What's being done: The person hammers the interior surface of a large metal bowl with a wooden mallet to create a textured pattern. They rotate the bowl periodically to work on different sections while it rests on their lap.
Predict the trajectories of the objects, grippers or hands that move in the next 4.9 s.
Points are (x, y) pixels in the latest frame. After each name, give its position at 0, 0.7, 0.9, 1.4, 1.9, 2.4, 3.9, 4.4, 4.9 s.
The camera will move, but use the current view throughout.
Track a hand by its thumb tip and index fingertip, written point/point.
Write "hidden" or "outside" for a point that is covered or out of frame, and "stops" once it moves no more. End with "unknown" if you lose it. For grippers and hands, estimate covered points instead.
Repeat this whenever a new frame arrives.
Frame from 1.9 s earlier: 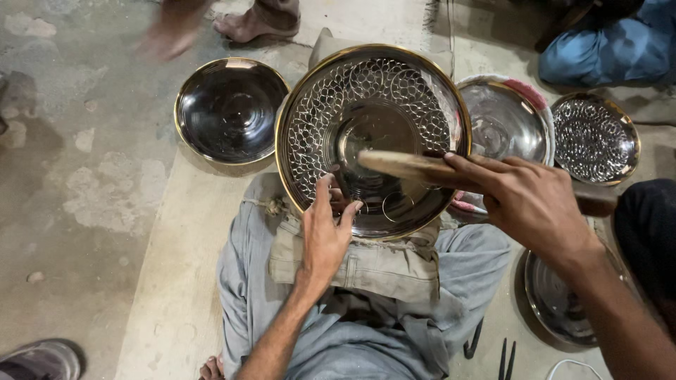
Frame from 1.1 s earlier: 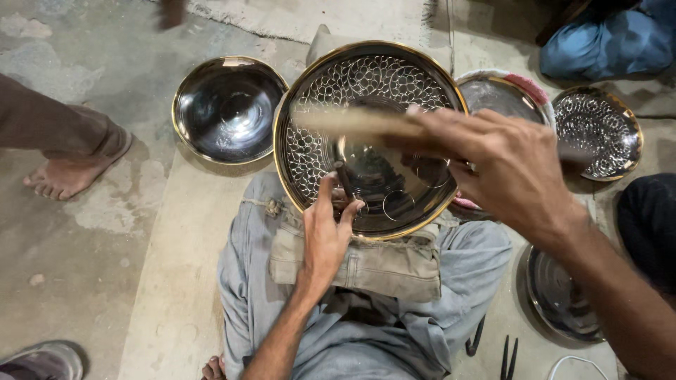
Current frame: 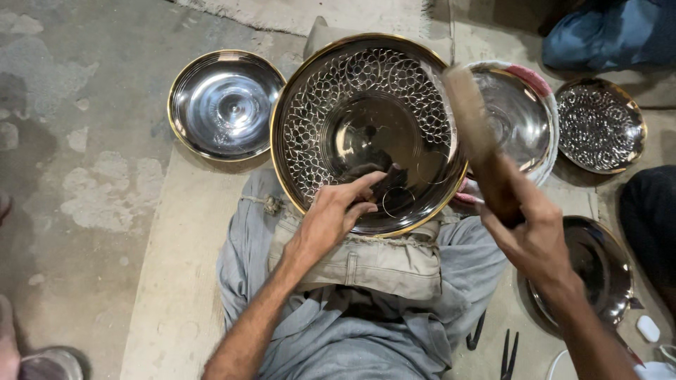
wooden mallet stick: (487, 153) (501, 229) (474, 231) (482, 256) (482, 241) (465, 238) (454, 122) (477, 160) (472, 150)
small metal punch: (384, 184) (401, 201) (401, 202) (401, 209) (400, 186) (405, 209) (355, 172) (346, 178) (342, 184)
left hand: (373, 208)/(381, 171) (378, 218)/(405, 189) (375, 219)/(399, 192) (376, 218)/(403, 197) (377, 208)/(401, 176) (365, 206)/(400, 198) (359, 194)/(349, 161) (357, 195)/(341, 162) (361, 193)/(339, 167)
right hand: (479, 206)/(500, 149) (483, 249)/(511, 218) (475, 264)/(491, 231) (468, 271)/(495, 242) (477, 272)/(498, 233) (471, 268)/(488, 238) (481, 170)/(480, 111) (477, 180)/(453, 137) (467, 152)/(427, 135)

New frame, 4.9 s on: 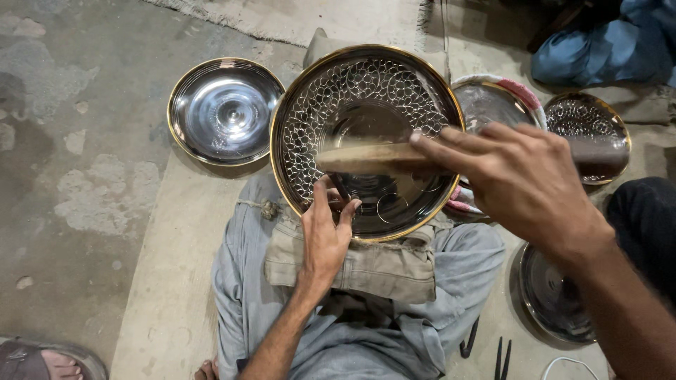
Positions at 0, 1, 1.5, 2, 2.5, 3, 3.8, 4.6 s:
wooden mallet stick: (465, 158) (466, 173) (450, 184) (455, 200) (453, 218) (452, 231) (459, 224) (448, 236)
small metal punch: (338, 190) (361, 182) (374, 185) (381, 191) (388, 202) stops
left hand: (357, 200)/(336, 173) (361, 203)/(361, 168) (368, 207)/(372, 170) (371, 212)/(383, 178) (371, 219)/(392, 187) (372, 223)/(395, 192) (372, 210)/(402, 190) (369, 211)/(401, 189)
right hand: (461, 161)/(422, 143) (476, 197)/(446, 154) (482, 218)/(462, 175) (475, 238)/(468, 191) (473, 256)/(473, 211) (465, 271)/(468, 224) (459, 263)/(478, 221) (452, 269)/(467, 235)

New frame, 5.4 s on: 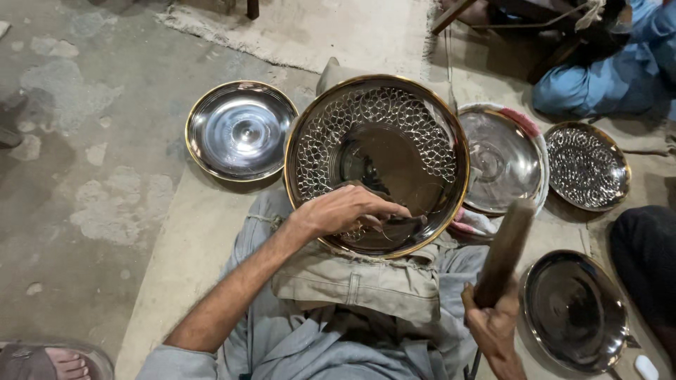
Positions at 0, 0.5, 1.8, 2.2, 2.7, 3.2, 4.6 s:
wooden mallet stick: (503, 256) (492, 235) (431, 151) (461, 163) (462, 171) (454, 164) (451, 147)
small metal punch: (407, 221) (395, 204) (349, 196) (345, 199) (345, 199) (344, 203) (373, 194)
left hand: (378, 225)/(409, 211) (376, 223)/(394, 193) (364, 215)/(348, 184) (362, 214)/(340, 183) (360, 211)/(346, 195) (360, 214)/(340, 190) (370, 217)/(369, 185)
right hand: (469, 283)/(492, 260) (474, 259)/(495, 221) (459, 184)/(445, 132) (461, 166)/(417, 146) (457, 187)/(436, 152) (451, 167)/(404, 145) (462, 194)/(465, 136)

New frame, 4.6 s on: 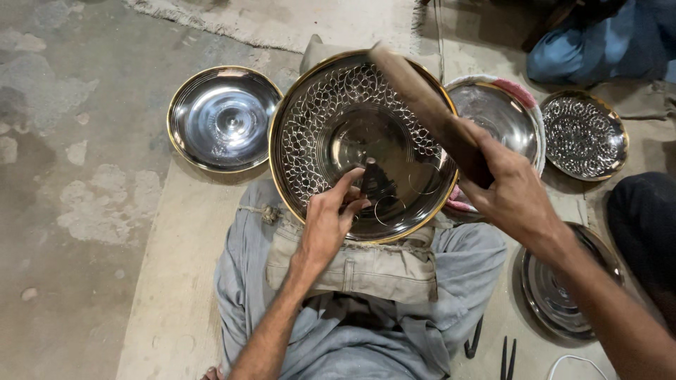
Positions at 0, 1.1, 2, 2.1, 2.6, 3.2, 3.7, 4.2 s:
wooden mallet stick: (444, 125) (463, 189) (460, 219) (457, 220) (450, 230) (468, 223) (455, 218) (454, 183)
small metal punch: (367, 177) (376, 187) (391, 193) (393, 196) (394, 204) (397, 197) (390, 195) (371, 179)
left hand: (365, 202)/(362, 169) (370, 209)/(376, 174) (373, 211)/(395, 181) (374, 211)/(400, 185) (373, 212)/(399, 192) (371, 206)/(399, 187) (373, 207)/(398, 183) (362, 195)/(376, 167)
right hand: (456, 173)/(457, 112) (478, 206)/(461, 170) (471, 260)/(477, 223) (468, 263)/(475, 228) (460, 270)/(467, 240) (466, 261)/(479, 235) (470, 254)/(479, 228) (478, 214)/(478, 178)

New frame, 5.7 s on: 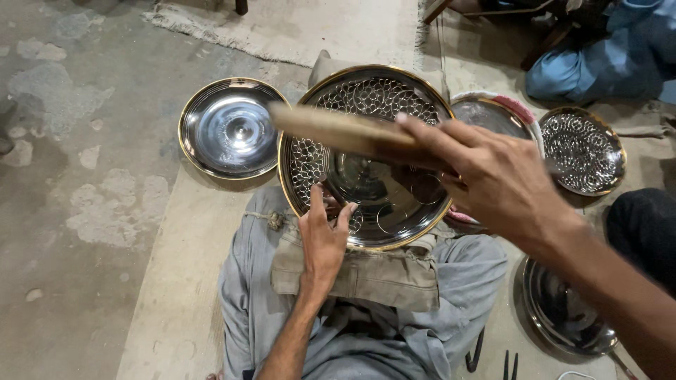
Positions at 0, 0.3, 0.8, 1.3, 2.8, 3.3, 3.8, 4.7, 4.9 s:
wooden mallet stick: (412, 144) (453, 159) (455, 160) (445, 152) (461, 193) (462, 221) (477, 247) (473, 252) (450, 246)
small metal punch: (334, 194) (334, 192) (334, 195) (339, 187) (363, 187) (378, 191) (391, 204) (398, 218) (397, 219)
left hand: (351, 203)/(334, 192) (352, 201)/(337, 189) (350, 203)/(335, 188) (355, 201)/(336, 179) (359, 205)/(361, 177) (367, 211)/(382, 180) (366, 213)/(395, 193) (372, 210)/(401, 204) (369, 208)/(400, 206)
right hand: (441, 174)/(409, 123) (456, 172)/(415, 141) (446, 171)/(403, 144) (447, 162)/(410, 135) (484, 213)/(453, 171) (476, 259)/(483, 216) (466, 264)/(484, 241) (460, 271)/(477, 257) (462, 271)/(471, 255)

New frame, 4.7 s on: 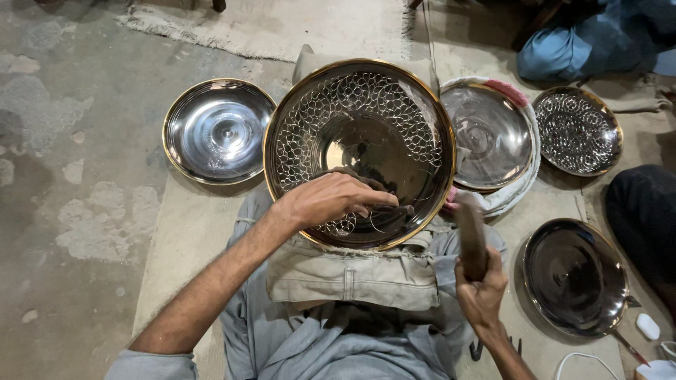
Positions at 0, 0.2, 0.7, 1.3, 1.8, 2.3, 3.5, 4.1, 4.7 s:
wooden mallet stick: (472, 241) (449, 235) (456, 227) (463, 154) (441, 146) (441, 136) (443, 137) (467, 172) (476, 207)
small metal punch: (394, 212) (393, 214) (377, 188) (351, 177) (331, 182) (329, 184) (335, 178) (334, 182) (348, 177)
left hand: (367, 206)/(396, 199) (363, 204)/(395, 200) (351, 191)/(386, 174) (354, 199)/(346, 165) (349, 193)/(330, 171) (347, 195)/(329, 175) (353, 194)/(332, 162) (339, 208)/(335, 169) (345, 203)/(349, 166)
right hand: (461, 260)/(476, 245) (462, 260)/(470, 244) (468, 255)/(478, 231) (482, 196)/(476, 141) (457, 176)/(433, 121) (439, 147)/(410, 125) (451, 147)/(420, 122) (463, 232)/(488, 184) (456, 251)/(471, 234)

